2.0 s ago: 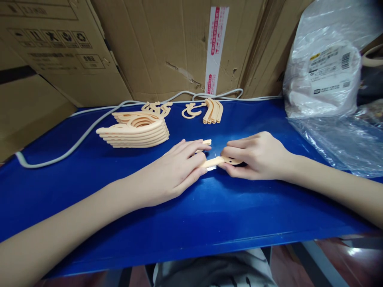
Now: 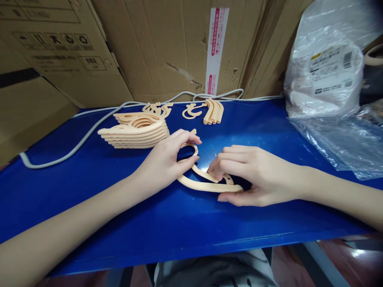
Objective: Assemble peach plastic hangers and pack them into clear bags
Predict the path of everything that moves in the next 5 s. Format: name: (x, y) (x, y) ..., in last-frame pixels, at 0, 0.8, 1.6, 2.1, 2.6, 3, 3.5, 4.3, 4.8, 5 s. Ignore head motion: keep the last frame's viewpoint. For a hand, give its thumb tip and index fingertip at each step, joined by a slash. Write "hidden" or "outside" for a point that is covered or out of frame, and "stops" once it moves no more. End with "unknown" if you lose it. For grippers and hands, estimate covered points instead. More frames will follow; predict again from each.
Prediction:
peach folding hanger: (200, 177) (197, 171) (196, 167) (207, 165) (212, 163) (211, 163) (207, 149) stops
left hand: (197, 155)/(201, 147) (198, 158)/(202, 148) (185, 155)/(208, 153) (189, 154)/(206, 155) (203, 170)/(209, 144) (211, 184)/(207, 138) (204, 166)/(203, 128) (205, 169)/(204, 130) (209, 173)/(209, 132) (207, 168)/(206, 132)
right hand: (220, 197)/(219, 185) (221, 174)/(219, 181) (222, 164)/(222, 173) (224, 149)/(219, 150) (221, 151)/(214, 148) (223, 142)/(217, 139) (221, 137)/(234, 151) (222, 141)/(229, 151) (221, 144)/(232, 154) (221, 142)/(229, 155)

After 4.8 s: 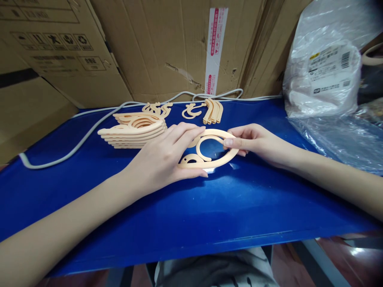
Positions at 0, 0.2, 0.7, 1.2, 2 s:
peach folding hanger: (205, 149) (205, 149) (157, 98) (127, 109) (131, 116)
left hand: (208, 172)/(208, 131) (206, 168)/(205, 132) (161, 115)/(159, 73) (128, 114)/(131, 92) (127, 126)/(130, 101)
right hand: (220, 144)/(231, 153) (220, 142)/(228, 154) (217, 152)/(206, 138) (215, 151)/(206, 136) (216, 149)/(206, 135)

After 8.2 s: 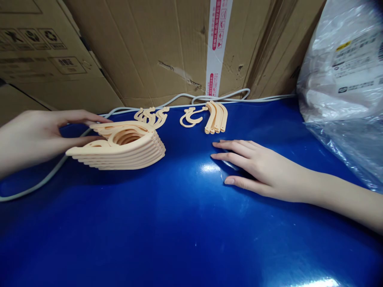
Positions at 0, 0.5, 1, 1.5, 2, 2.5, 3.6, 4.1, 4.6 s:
curved peach hanger arm: (224, 116) (224, 116) (224, 116) (222, 120) (225, 112) (212, 182) (221, 198) (221, 199) (230, 203)
curved peach hanger arm: (219, 115) (219, 115) (219, 115) (217, 119) (221, 111) (212, 176) (219, 190) (219, 191) (227, 193)
right hand: (226, 181)/(212, 159) (226, 182)/(212, 160) (228, 141)/(219, 131) (202, 113)/(221, 101) (213, 107)/(217, 95) (225, 189)/(212, 179) (228, 213)/(242, 197) (229, 215)/(248, 200) (211, 157)/(220, 153)

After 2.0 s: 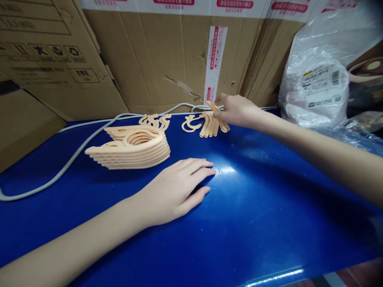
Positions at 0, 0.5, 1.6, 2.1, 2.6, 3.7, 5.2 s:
curved peach hanger arm: (222, 119) (215, 173) (222, 187) (222, 188) (229, 190) (229, 189) (226, 186)
curved peach hanger arm: (219, 118) (215, 168) (220, 180) (220, 182) (226, 182) (226, 182) (223, 179)
peach hanger hook: (190, 122) (190, 122) (190, 122) (190, 122) (190, 122) (196, 103) (228, 156)
left hand: (208, 188)/(216, 175) (208, 176)/(203, 168) (206, 189)/(198, 189) (209, 191)/(197, 191) (210, 192)/(197, 193) (210, 194)/(197, 192) (216, 196)/(204, 180)
right hand: (213, 115)/(216, 105) (226, 177)/(215, 171) (229, 195)/(239, 184) (230, 197)/(244, 186) (214, 152)/(220, 150) (202, 109)/(202, 114) (236, 164)/(242, 168)

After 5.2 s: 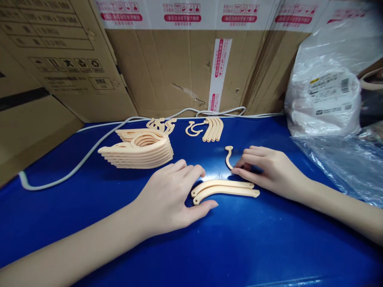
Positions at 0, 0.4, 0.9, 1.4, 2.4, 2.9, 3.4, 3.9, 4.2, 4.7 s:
peach hanger hook: (228, 161) (229, 158) (228, 157) (230, 158) (231, 152) stops
small peach hanger clip: hidden (159, 122) (159, 122) (143, 110) (217, 160) (213, 162) (211, 158) (209, 157) stops
small peach hanger clip: hidden (153, 121) (153, 124) (132, 112) hidden hidden hidden hidden hidden (198, 160)
left hand: (213, 199)/(202, 182) (151, 90)/(141, 104) (159, 119)/(150, 118) (157, 100)/(144, 102) (212, 157)/(210, 155) (193, 173)/(202, 165) (190, 174)/(203, 164) (190, 173)/(203, 160) (190, 174)/(206, 159) (189, 175)/(206, 162)
right hand: (235, 169)/(241, 173) (242, 161)/(242, 168) (242, 161)/(241, 167) (247, 162)/(245, 168) (239, 177)/(224, 160) (241, 176)/(224, 169) (235, 177)/(219, 163) (230, 174)/(216, 161) (230, 171)/(216, 159) (232, 172)/(216, 157)

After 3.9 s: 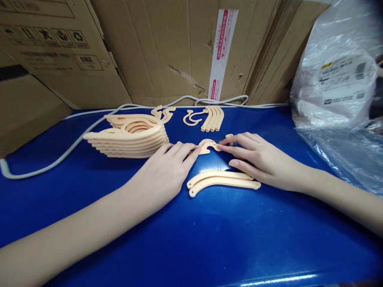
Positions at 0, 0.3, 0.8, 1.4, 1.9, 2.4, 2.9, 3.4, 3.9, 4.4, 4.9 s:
curved peach hanger arm: (223, 182) (223, 182) (223, 182) (223, 182) (223, 182) (225, 182) (225, 182) (229, 189) (234, 186) (180, 159) (184, 170)
peach hanger hook: (229, 138) (229, 138) (229, 138) (229, 138) (233, 151) (238, 153) (239, 155) (246, 133) (228, 143) stops
left hand: (185, 161)/(201, 148) (185, 163)/(203, 147) (184, 164)/(204, 151) (185, 165)/(202, 149) (203, 174)/(196, 176) (204, 185)/(198, 182) (206, 190)/(198, 188) (206, 192)/(199, 193) (212, 175)/(203, 174) (197, 140)/(195, 168) (194, 173)/(185, 181)
right hand: (230, 163)/(215, 150) (230, 160)/(215, 148) (232, 162)/(214, 145) (232, 161)/(213, 146) (245, 146)/(229, 140) (243, 144)/(230, 142) (244, 145)/(239, 146) (236, 147)/(237, 148) (220, 156)/(217, 159) (221, 155)/(218, 152) (221, 153)/(219, 153)

